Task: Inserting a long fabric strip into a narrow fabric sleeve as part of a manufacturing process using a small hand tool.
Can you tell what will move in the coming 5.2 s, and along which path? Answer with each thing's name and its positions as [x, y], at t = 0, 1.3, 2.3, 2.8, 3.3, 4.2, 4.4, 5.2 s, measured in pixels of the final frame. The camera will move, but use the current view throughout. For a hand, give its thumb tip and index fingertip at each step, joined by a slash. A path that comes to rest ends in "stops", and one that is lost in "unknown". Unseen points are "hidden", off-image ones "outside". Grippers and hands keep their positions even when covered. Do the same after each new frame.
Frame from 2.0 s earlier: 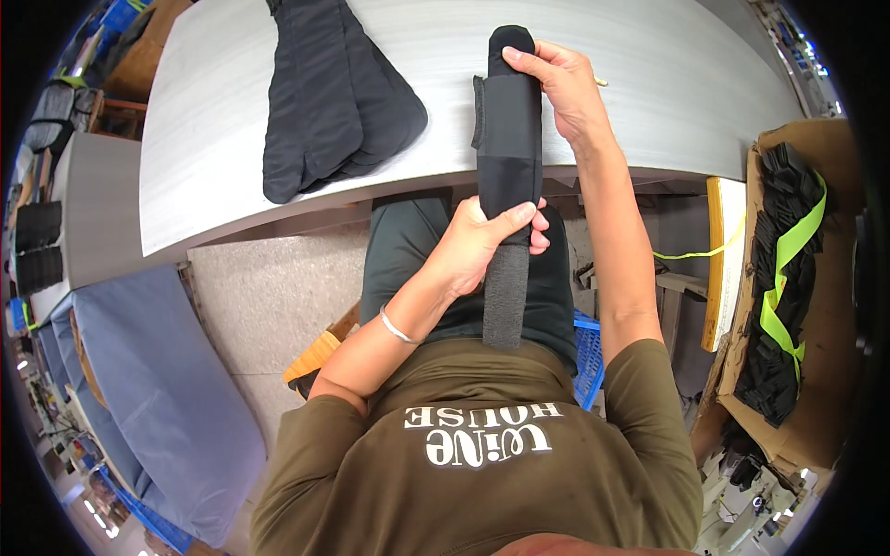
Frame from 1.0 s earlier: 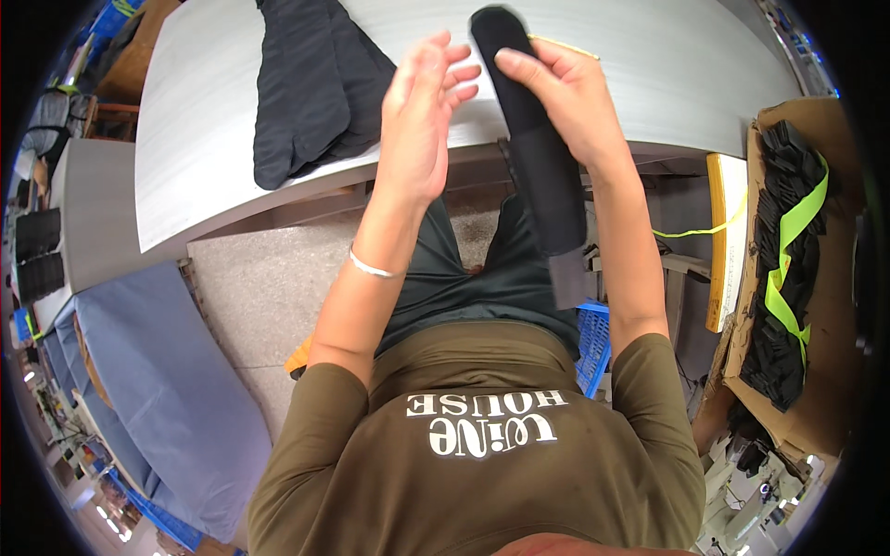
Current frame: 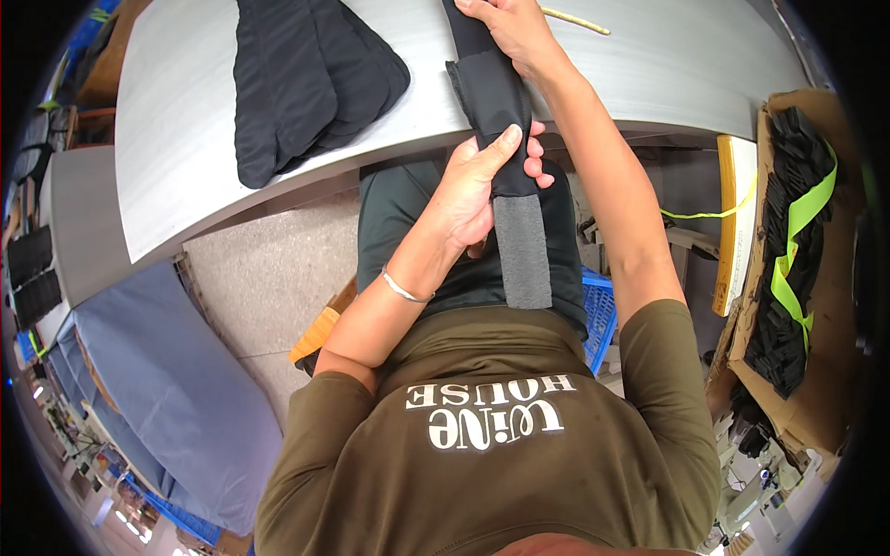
black fabric sleeve: [489, 83] [480, 110] [479, 128] [448, 101] [487, 77] [507, 75] [520, 68] [583, 83]
gray padding strip: [523, 250] [504, 260] [501, 278] hidden hidden hidden hidden hidden
left hand: [517, 124]/[537, 130] [499, 159]/[523, 167] [496, 197]/[529, 203] [475, 167]/[518, 173] [533, 137]/[559, 137] [557, 140]/[567, 134] [559, 163]/[566, 156] [527, 187]/[503, 162]
right hand: [458, 0]/[464, 25] outside/[464, 3] outside [483, 25]/[488, 15] [556, 207]/[556, 202] [587, 206]/[579, 196] [612, 156]/[591, 142] [597, 38]/[573, 52]

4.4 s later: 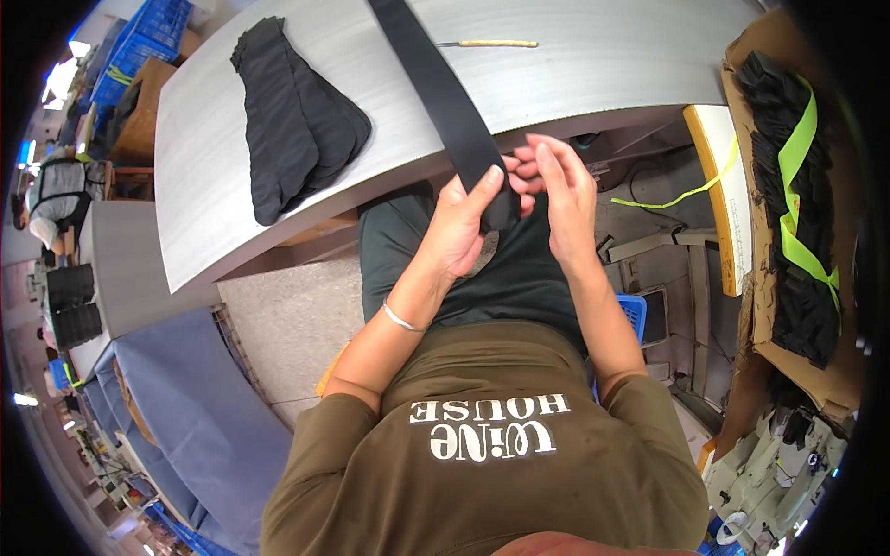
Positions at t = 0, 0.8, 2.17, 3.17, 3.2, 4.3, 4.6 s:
black fabric sleeve: [445, 97] [491, 93] [396, 140] [446, 131] stops
left hand: [494, 167]/[508, 162] [466, 192]/[447, 177] [452, 152]/[465, 139] [503, 179]/[502, 185] [503, 180]/[503, 186] [520, 192]/[531, 203] [524, 195]/[536, 203]
right hand: [544, 149]/[529, 144] [487, 51]/[478, 70] [521, 182]/[524, 158] [543, 223]/[538, 214] [543, 222]/[537, 213] [544, 221]/[535, 219] [546, 223]/[540, 212]

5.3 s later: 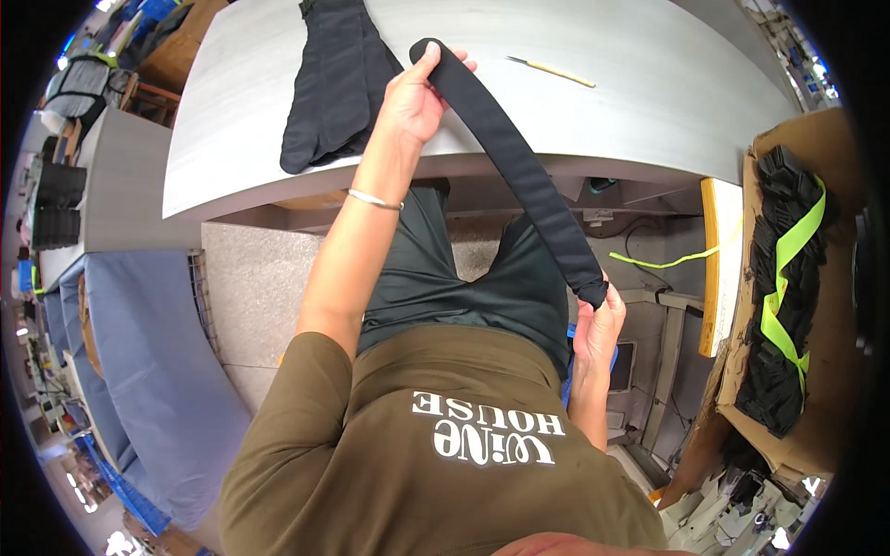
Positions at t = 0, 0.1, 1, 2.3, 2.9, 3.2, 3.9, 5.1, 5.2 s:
black fabric sleeve: [515, 161] [515, 167] [493, 161] [484, 139] [462, 141] [464, 141] [468, 110] [543, 207] [554, 229]
left hand: [431, 46]/[451, 53] [441, 51]/[452, 55] [437, 52]/[445, 54] outside [496, 51]/[459, 23] [497, 45]/[457, 20] [495, 100]/[467, 58] [507, 101]/[507, 95] [525, 122]/[528, 112]
right hand: [593, 283]/[591, 266] [590, 284]/[590, 265] [593, 302]/[595, 291] [498, 233]/[486, 237] [468, 223]/[465, 243] [478, 221]/[467, 245] [540, 190]/[539, 176] [575, 323]/[565, 324] [578, 334]/[569, 334]

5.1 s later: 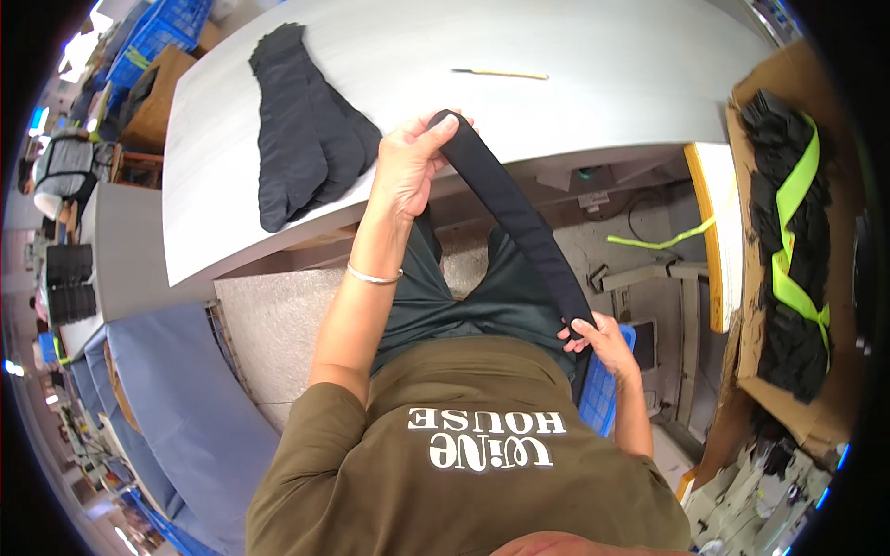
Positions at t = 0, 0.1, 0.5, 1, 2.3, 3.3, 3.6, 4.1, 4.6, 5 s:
black fabric sleeve: [517, 215] [532, 236] [559, 285] [482, 218] [482, 215] [604, 356] hidden hidden hidden hidden
yellow-handled awl: [502, 74] [502, 74] [502, 74] [502, 74] [617, 223] hidden hidden [606, 146] [562, 85] [569, 85]
flat black fabric sleeve: hidden hidden hidden hidden hidden hidden hidden [339, 132] [352, 76] [412, 75]
left hand: [453, 121]/[455, 113] [472, 139]/[478, 126] [536, 204]/[543, 189] [447, 186]/[461, 167] [473, 200]/[478, 177] [489, 162]/[492, 150] [436, 152]/[440, 141] [324, 181]/[308, 162] [412, 126]/[412, 123] [443, 140]/[448, 135]
right hand: [576, 322]/[567, 323] [582, 332]/[573, 332] [594, 350]/[597, 334] [491, 73]/[493, 56] [497, 199]/[490, 186] [589, 393]/[590, 392] [597, 382]/[603, 380] [554, 101]/[557, 105] [591, 105]/[590, 92] [792, 259]/[803, 260]

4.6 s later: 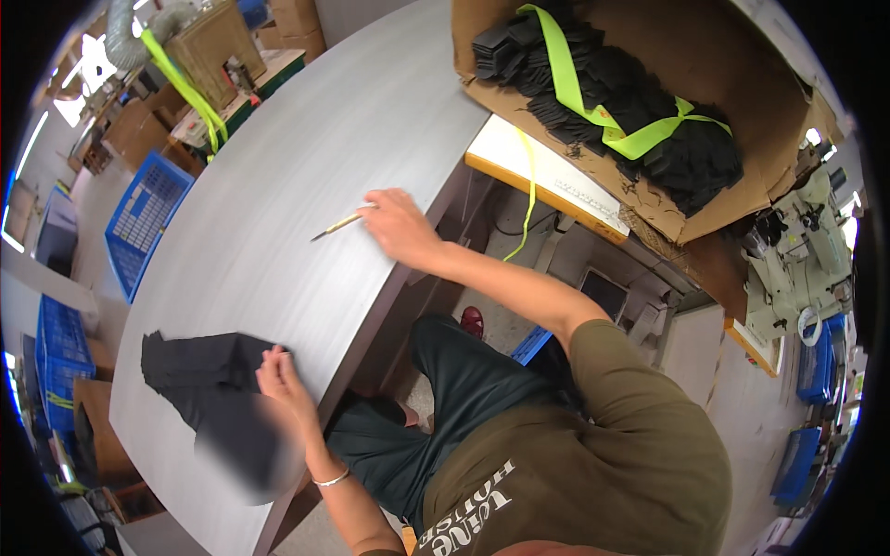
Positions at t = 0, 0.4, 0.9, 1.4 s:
flat black fabric sleeve: [216, 357] [248, 326] [230, 338] [240, 333]
left hand: [282, 359]/[281, 355] [307, 353]/[308, 344] [298, 354]/[296, 349] [298, 352]/[297, 346]
right hand: [372, 220]/[363, 212] [618, 116]/[626, 105] [636, 105]/[639, 101] [623, 122]/[642, 105]

